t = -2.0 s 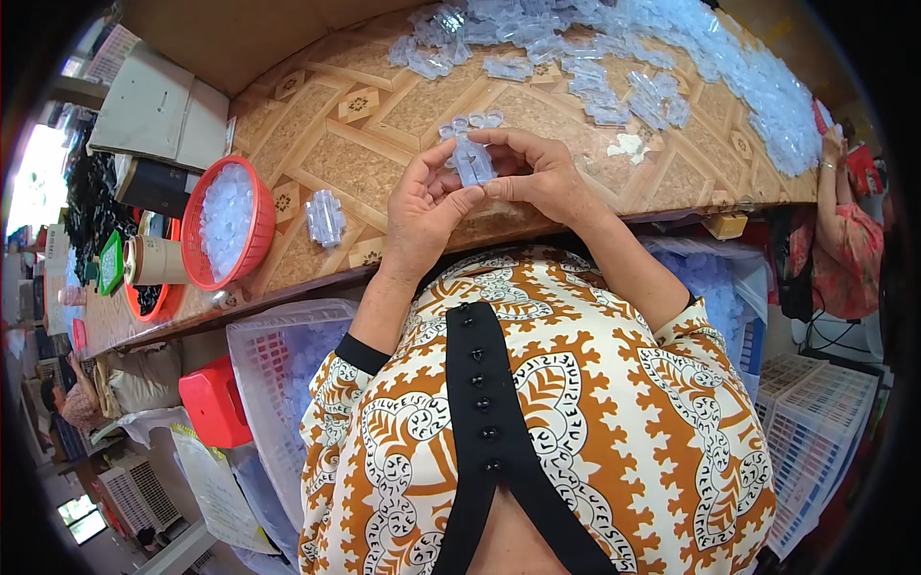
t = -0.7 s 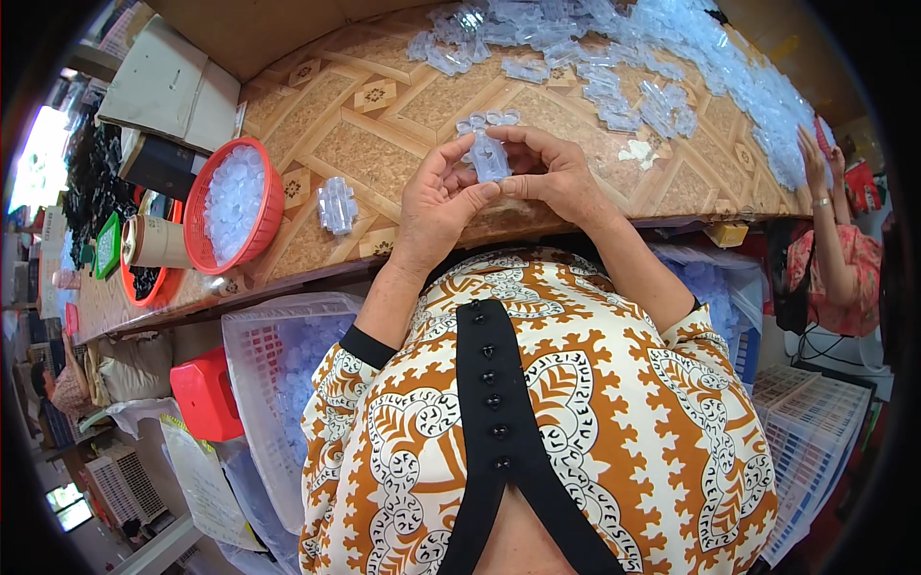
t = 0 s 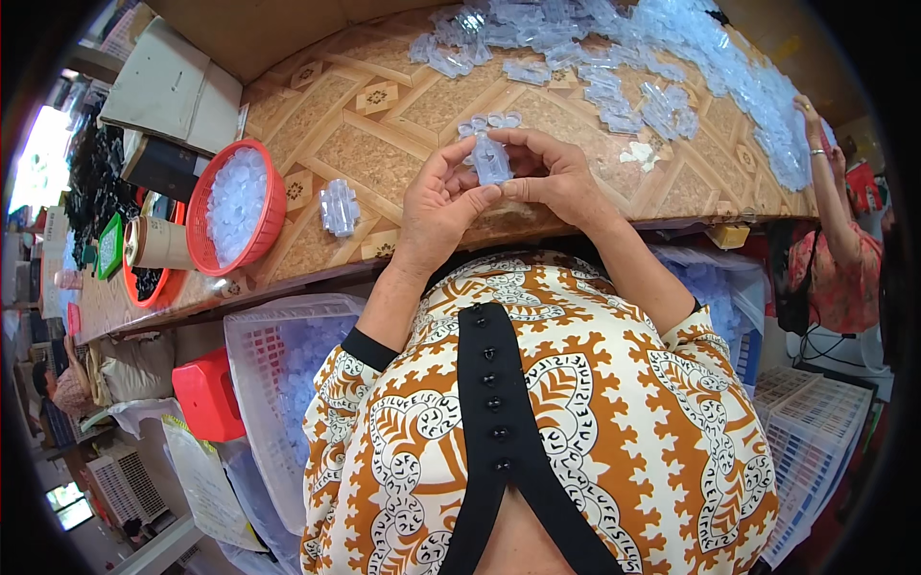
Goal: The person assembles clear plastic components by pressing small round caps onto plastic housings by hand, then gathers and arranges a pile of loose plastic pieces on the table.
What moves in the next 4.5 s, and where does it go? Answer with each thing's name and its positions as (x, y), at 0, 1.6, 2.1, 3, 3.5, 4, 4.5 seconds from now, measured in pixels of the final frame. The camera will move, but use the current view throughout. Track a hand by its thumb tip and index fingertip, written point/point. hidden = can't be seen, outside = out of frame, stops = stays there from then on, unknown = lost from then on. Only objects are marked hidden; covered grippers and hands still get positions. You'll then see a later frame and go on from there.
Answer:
clear plastic housing: (491, 160) (505, 184) (504, 184) (524, 174) (520, 177) (509, 176) (495, 173)
left hand: (493, 190)/(477, 143) (511, 219)/(482, 159) (511, 222)/(486, 164) (528, 220)/(497, 153) (530, 223)/(501, 159) (516, 222)/(489, 163) (507, 212)/(481, 158)
right hand: (500, 190)/(490, 137) (519, 216)/(504, 155) (517, 213)/(503, 153) (536, 213)/(531, 145) (534, 215)/(529, 160) (531, 212)/(519, 159) (514, 212)/(505, 156)

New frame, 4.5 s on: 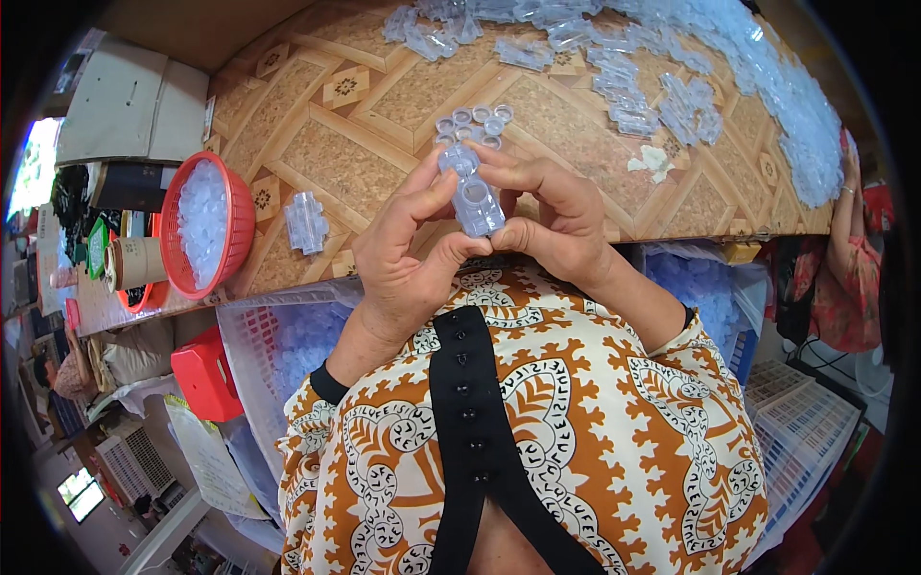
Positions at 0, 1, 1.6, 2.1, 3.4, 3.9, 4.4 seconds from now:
clear plastic housing: (473, 193) (482, 199) (487, 196) (477, 197) (442, 216) (445, 215) (449, 211)
left hand: (486, 238)/(456, 176) (494, 252)/(450, 159) (493, 246)/(459, 162) (478, 235)/(454, 167) (442, 233)/(428, 195) (449, 228)/(438, 196) (453, 222)/(443, 190)
right hand: (494, 237)/(485, 173) (507, 246)/(502, 147) (499, 241)/(494, 169) (491, 232)/(486, 174) (518, 124)/(507, 115) (509, 126)/(502, 113) (499, 137)/(493, 125)

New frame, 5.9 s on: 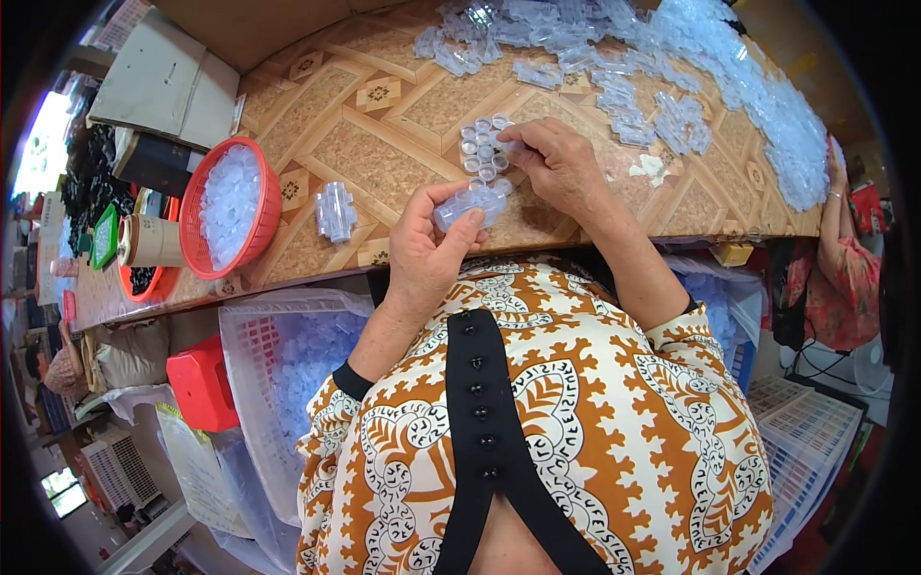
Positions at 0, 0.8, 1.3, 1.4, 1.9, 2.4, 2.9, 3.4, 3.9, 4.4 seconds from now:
clear plastic housing: (469, 207) (455, 213) (450, 212) (448, 215) (445, 215) (441, 216) (449, 210) (472, 204) (485, 212) (492, 216)
small round clear cap: (507, 144) (511, 142) (512, 140) (513, 141) (515, 139) (518, 140) (512, 153) (504, 161) (502, 205) hidden
left hand: (475, 214)/(464, 187) (462, 221)/(452, 193) (456, 220)/(446, 193) (456, 222)/(446, 195) (453, 221)/(444, 195) (448, 224)/(437, 198) (452, 216)/(438, 189) (483, 215)/(463, 185) (500, 225)/(475, 173) (505, 234)/(488, 173)
right hand: (516, 152)/(508, 138) (518, 151)/(508, 134) (519, 153)/(510, 135) (519, 153)/(510, 135) (520, 151)/(511, 133) (522, 149)/(514, 133) (517, 159)/(507, 144) (516, 165)/(504, 148) (509, 208)/(497, 195) (507, 206)/(498, 194)

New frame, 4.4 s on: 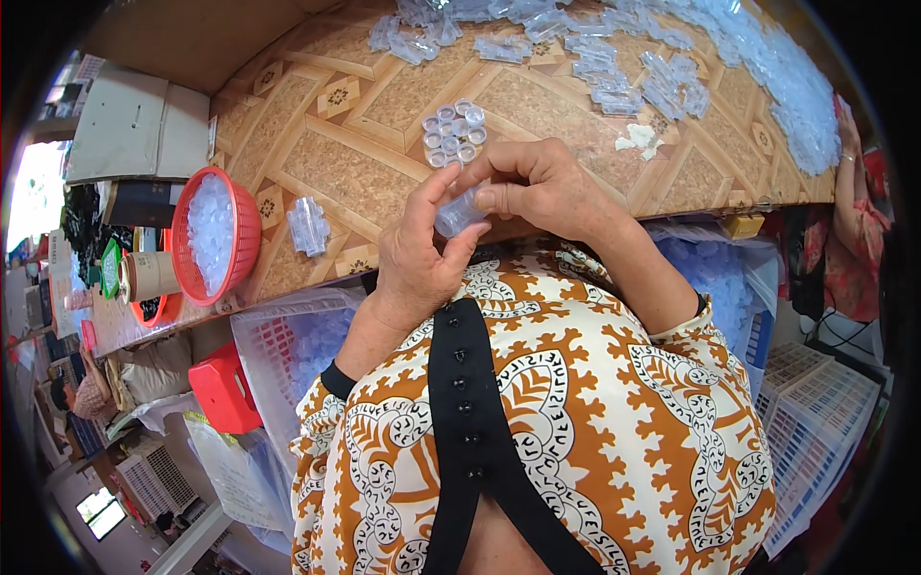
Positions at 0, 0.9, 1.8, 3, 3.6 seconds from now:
clear plastic housing: (462, 213) (472, 214) (473, 220) (351, 178) (290, 363)
left hand: (480, 228)/(451, 168) (482, 232)/(469, 179) (474, 240)/(465, 185) (365, 186)/(342, 165) (296, 376)/(271, 365)
right hand: (476, 200)/(466, 188) (479, 210)/(473, 191) (477, 230)/(478, 207) (470, 189)/(458, 176) (464, 212)/(455, 197)

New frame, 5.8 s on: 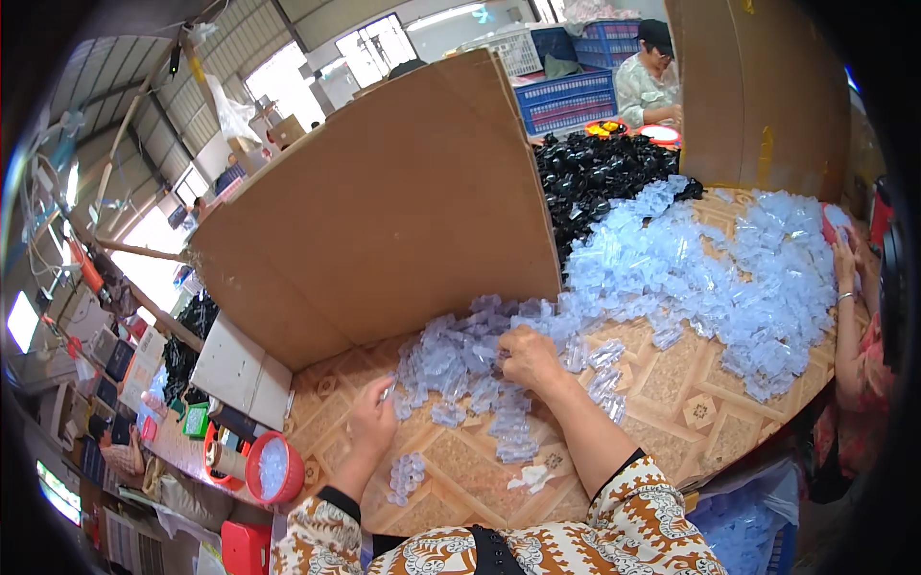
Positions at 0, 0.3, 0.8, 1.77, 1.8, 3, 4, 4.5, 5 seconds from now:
clear plastic housing half: hidden hidden hidden hidden hidden (394, 495) (377, 456) (398, 455) (392, 454)
clear plastic housing half: hidden hidden hidden hidden hidden hidden (443, 408) (481, 448) (489, 441)
left hand: (389, 397)/(389, 381) (453, 335)/(438, 322) (499, 351)/(486, 333) (551, 468)/(548, 440) (549, 470)/(546, 442) (415, 510)/(383, 482) (395, 473)/(366, 439) (410, 475)/(393, 437) (405, 470)/(387, 434)
right hand: (507, 357)/(504, 351) (525, 329)/(520, 318) (500, 346)/(494, 327) (506, 346)/(487, 326) (506, 348)/(488, 326) (435, 473)/(431, 455) (456, 422)/(447, 409) (494, 462)/(486, 447) (488, 452)/(508, 429)

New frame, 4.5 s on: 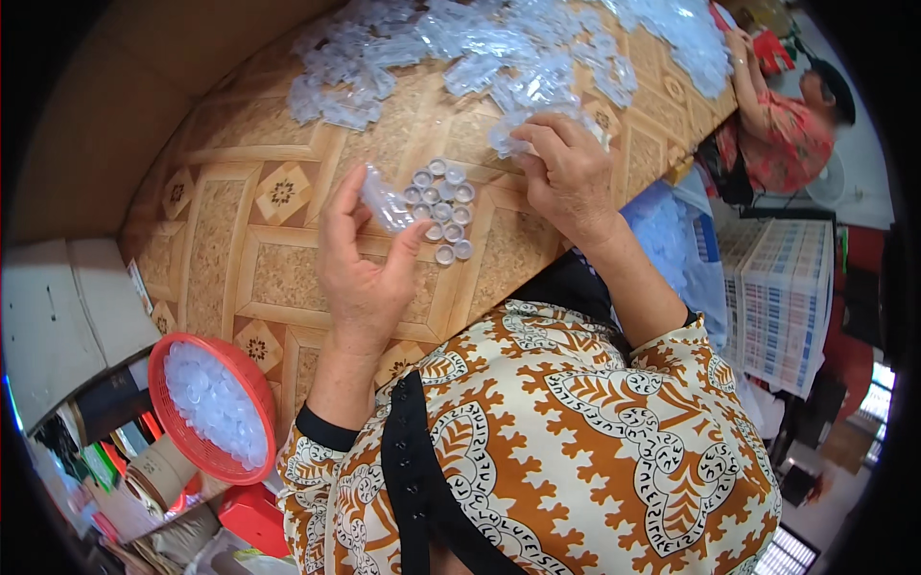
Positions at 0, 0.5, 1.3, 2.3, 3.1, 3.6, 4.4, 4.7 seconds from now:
clear plastic housing half: (386, 200) (376, 203) (510, 212) (538, 188) (518, 224) (526, 228) (500, 220) (498, 242)
clear plastic housing half: (509, 137) (489, 136) (533, 196) (543, 186) (523, 221) (529, 226) (504, 221) (501, 243)
left hand: (422, 223)/(364, 171) (410, 218)/(352, 172) (543, 251)/(487, 179) (567, 236)/(517, 154) (547, 270)/(513, 195) (551, 274)/(527, 201) (535, 247)/(486, 190) (512, 256)/(490, 216)
right hand: (532, 152)/(525, 128) (495, 151)/(513, 111) (545, 240)/(521, 156) (556, 232)/(526, 139) (530, 242)/(506, 171) (522, 182)/(502, 167) (507, 185)/(481, 173) (519, 222)/(491, 218)

